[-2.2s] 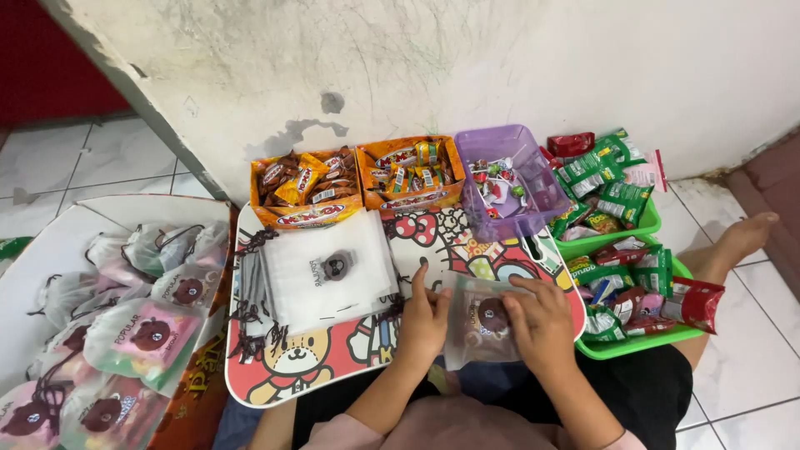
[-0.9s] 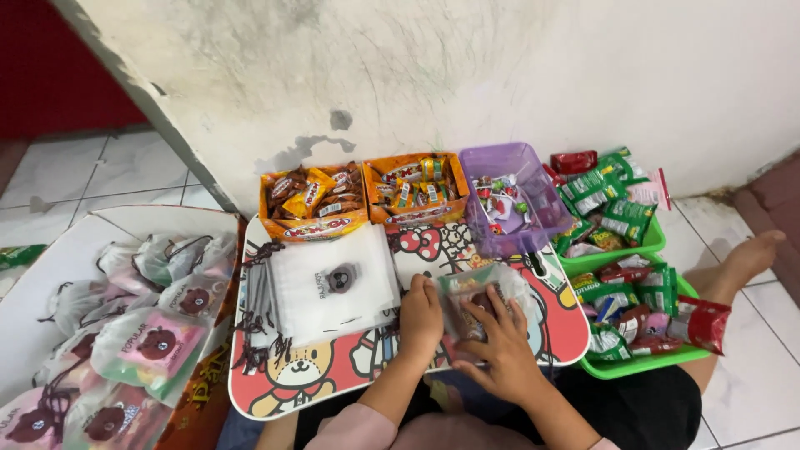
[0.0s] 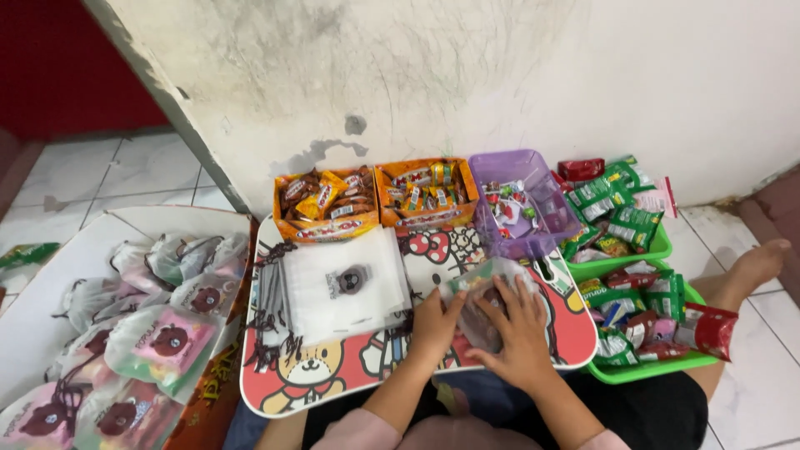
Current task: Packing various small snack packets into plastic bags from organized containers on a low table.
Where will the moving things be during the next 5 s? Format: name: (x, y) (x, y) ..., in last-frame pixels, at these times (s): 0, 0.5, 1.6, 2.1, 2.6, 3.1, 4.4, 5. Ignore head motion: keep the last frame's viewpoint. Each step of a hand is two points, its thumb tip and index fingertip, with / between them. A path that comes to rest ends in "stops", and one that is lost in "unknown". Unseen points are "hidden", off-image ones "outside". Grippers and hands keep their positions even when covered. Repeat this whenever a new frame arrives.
frosted bear-print drawstring bag with orange and green snacks: (490, 300) (485, 294) (493, 316) (333, 286) (130, 379) (155, 396) stops
left hand: (462, 291)/(461, 301) (463, 300)/(434, 278) (490, 329)/(469, 307) (336, 321)/(297, 323) (148, 358)/(84, 364) (342, 286)/(269, 230) (460, 329)/(445, 338) (460, 330)/(445, 338)
right hand: (465, 353)/(475, 299) (504, 323)/(499, 307) (533, 334)/(547, 277) (547, 305)/(537, 283) (528, 305)/(522, 292) (516, 311)/(514, 300) (571, 246)/(572, 240) (594, 247)/(597, 235)

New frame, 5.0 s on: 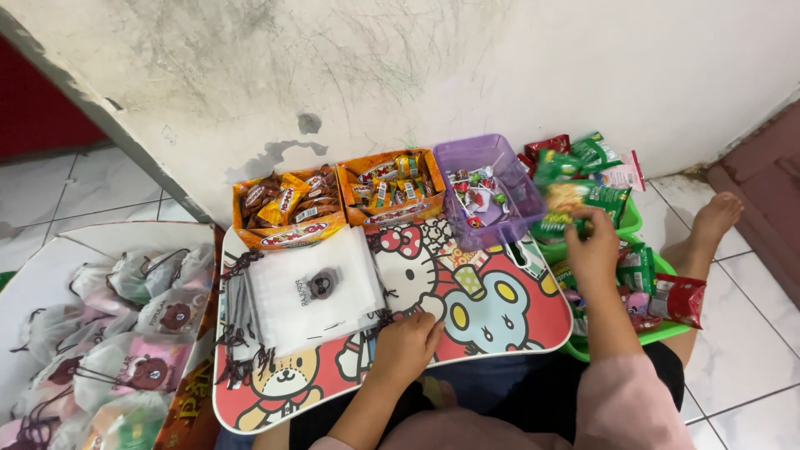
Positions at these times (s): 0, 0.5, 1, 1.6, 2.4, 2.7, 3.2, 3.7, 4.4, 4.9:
green Garuda Rosta snack packet: (565, 206) (485, 296) (458, 294) (446, 299) (439, 287) (436, 286) (428, 282) (423, 278) (428, 280) (430, 281)
red snack packet: hidden hidden hidden hidden hidden hidden hidden hidden (602, 252) (476, 307)
left hand: (441, 324)/(427, 333) (455, 338)/(440, 310) (452, 338)/(444, 313) (461, 338)/(447, 296) (458, 332)/(443, 285) (461, 336)/(450, 288) (458, 332)/(441, 282) (457, 329)/(440, 282) (457, 328)/(443, 286) (458, 326)/(445, 287)
right hand: (569, 228)/(571, 216) (521, 300)/(501, 301) (449, 321)/(439, 307) (496, 253)/(504, 240) (481, 269)/(501, 233) (489, 270)/(500, 241) (613, 276)/(623, 255) (592, 290)/(600, 269) (617, 256)/(621, 250) (485, 296)/(497, 268)

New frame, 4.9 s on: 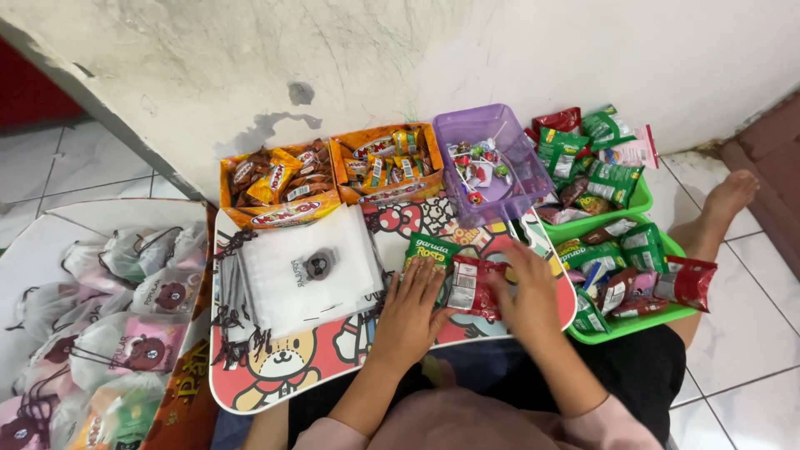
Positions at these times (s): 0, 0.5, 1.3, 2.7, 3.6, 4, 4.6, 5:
frosted bear-print drawstring bag: (310, 267) (310, 267) (310, 267) (310, 267) (307, 270) (322, 266) (390, 263) (363, 277)
red snack packet: (476, 286) (489, 274) (472, 286) (484, 283) (461, 321) stops
brown wrapped chocolate snack: hidden hidden hidden (262, 170) (514, 257) (516, 257) (526, 274) (526, 274)
left hand: (457, 307)/(444, 267) (442, 298)/(443, 266) (453, 306)/(444, 270) (279, 177)/(275, 159) (379, 286)/(344, 251) (386, 288)/(369, 255) (291, 276)/(303, 259) (304, 301)/(282, 290)
right hand: (486, 276)/(498, 247) (495, 271)/(507, 242) (468, 299)/(472, 289) (486, 290)/(479, 281) (515, 269)/(523, 245) (522, 269)/(523, 248) (470, 316)/(471, 273) (437, 295)/(433, 297)

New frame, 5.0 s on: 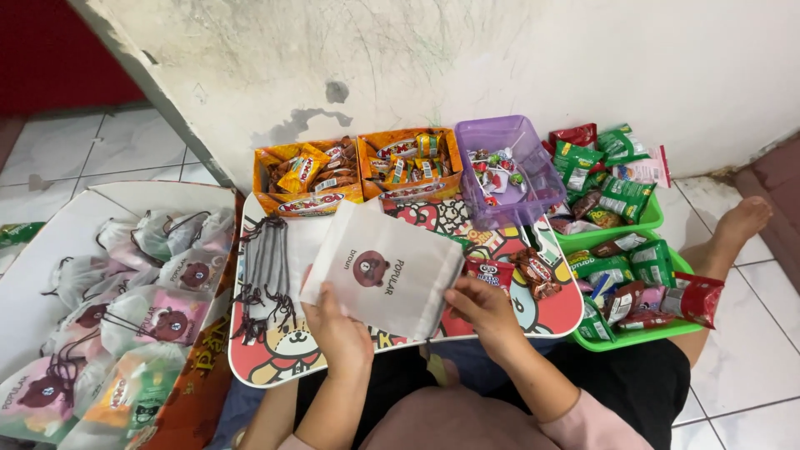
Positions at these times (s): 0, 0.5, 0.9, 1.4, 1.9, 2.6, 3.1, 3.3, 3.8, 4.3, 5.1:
frosted bear-print drawstring bag: (381, 269) (363, 280) (362, 278) (366, 278) (369, 266) (447, 274) (450, 292) (454, 293) (403, 237) (418, 243) (431, 248)
green Garuda Rosta snack packet: (443, 263) (443, 263) (441, 264) (463, 252) (452, 266) (426, 255) (426, 269) (424, 271) (370, 233) (383, 242) (406, 239)
red snack packet: (489, 274) (489, 274) (489, 274) (489, 274) hidden hidden hidden hidden (491, 284) (512, 262) (492, 226)
left hand: (327, 284)/(305, 274) (410, 310)/(407, 275) (382, 293)/(391, 275) (388, 287)/(392, 263) (412, 286)/(408, 247) (434, 293)/(425, 264) (431, 284)/(414, 262) (438, 290)/(417, 267) (378, 247)/(363, 233) (389, 258)/(386, 239) (405, 265)/(400, 245)
right hand: (450, 292)/(446, 293) (419, 290)/(420, 301) (445, 256)/(442, 234) (467, 254)/(476, 230) (470, 273)/(465, 266) (468, 289)/(458, 294) (473, 294)/(461, 300) (468, 296)/(457, 302) (501, 268)/(500, 251) (493, 279)/(502, 250) (485, 252)/(503, 238)

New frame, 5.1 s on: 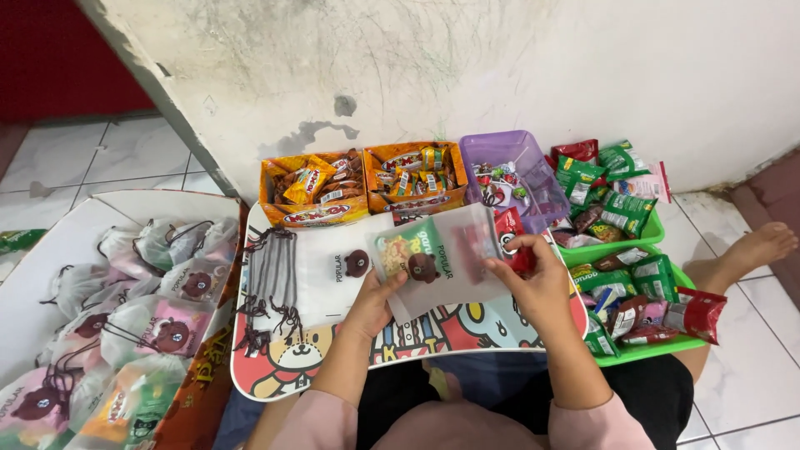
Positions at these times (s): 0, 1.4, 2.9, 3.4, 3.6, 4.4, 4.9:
frosted bear-print drawstring bag: (435, 260) (440, 278) (436, 278) (431, 270) (435, 274) (440, 295) (442, 246)
green Garuda Rosta snack packet: (410, 251) (419, 262) (402, 265) (399, 259) (403, 262) (421, 274) (404, 245)
red snack packet: (502, 240) (437, 292) (414, 298) (409, 291) (413, 295) (423, 310) (431, 278)
brown wrapped chocolate snack: (543, 285) (543, 285) (544, 255) (517, 275) (528, 263) (446, 304) hidden
left hand: (408, 277)/(404, 257) (432, 303)/(423, 265) (404, 289)/(407, 259) (400, 284)/(408, 261) (403, 288)/(406, 262) (426, 321)/(426, 282) (411, 284)/(427, 260)
right hand: (490, 265)/(507, 251) (458, 287)/(465, 279) (553, 268)/(567, 242) (529, 281)/(527, 263) (536, 273)/(534, 256) (484, 302)/(477, 294) (514, 293)/(517, 246)

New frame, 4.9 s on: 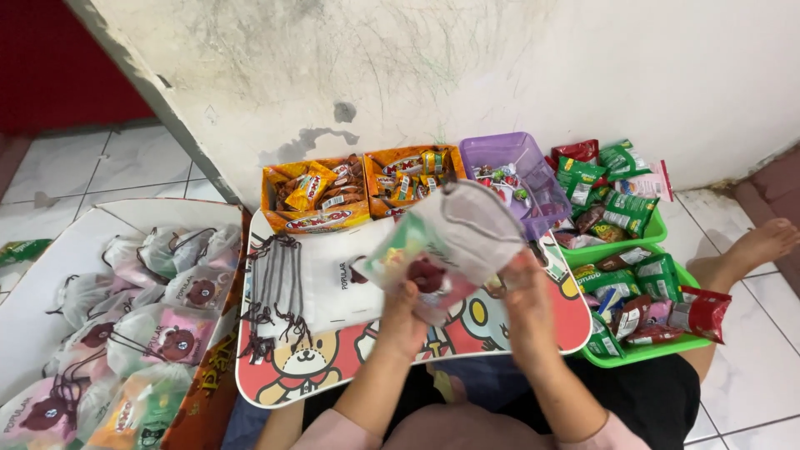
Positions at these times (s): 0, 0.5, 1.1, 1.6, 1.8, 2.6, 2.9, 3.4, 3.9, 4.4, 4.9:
frosted bear-print drawstring bag: (444, 250) (486, 287) (481, 286) (481, 288) (481, 284) (477, 279) stops
green Garuda Rosta snack packet: (406, 250) (465, 288) (465, 287) (465, 285) (467, 283) hidden hidden hidden hidden hidden hidden
blue-wrapped lollipop: hidden hidden hidden hidden hidden hidden hidden (500, 168) (481, 250) hidden hidden
left hand: (414, 289)/(429, 264) (481, 328)/(441, 254) (474, 318)/(455, 278) (471, 317)/(459, 287) (473, 315)/(459, 286) (474, 312)/(454, 277) (472, 312)/(453, 276) (473, 311)/(458, 277) (473, 313)/(459, 278) (475, 312)/(459, 279) (463, 286)/(444, 253)
right hand: (517, 296)/(519, 249) (478, 312)/(484, 280) (559, 231)/(542, 218) (491, 197)/(481, 194) (488, 209)/(479, 194) (503, 192)/(500, 187) (502, 224)/(497, 205) (524, 187)/(518, 174) (516, 244)/(509, 246) (501, 266)/(506, 261) (523, 252)/(525, 236)

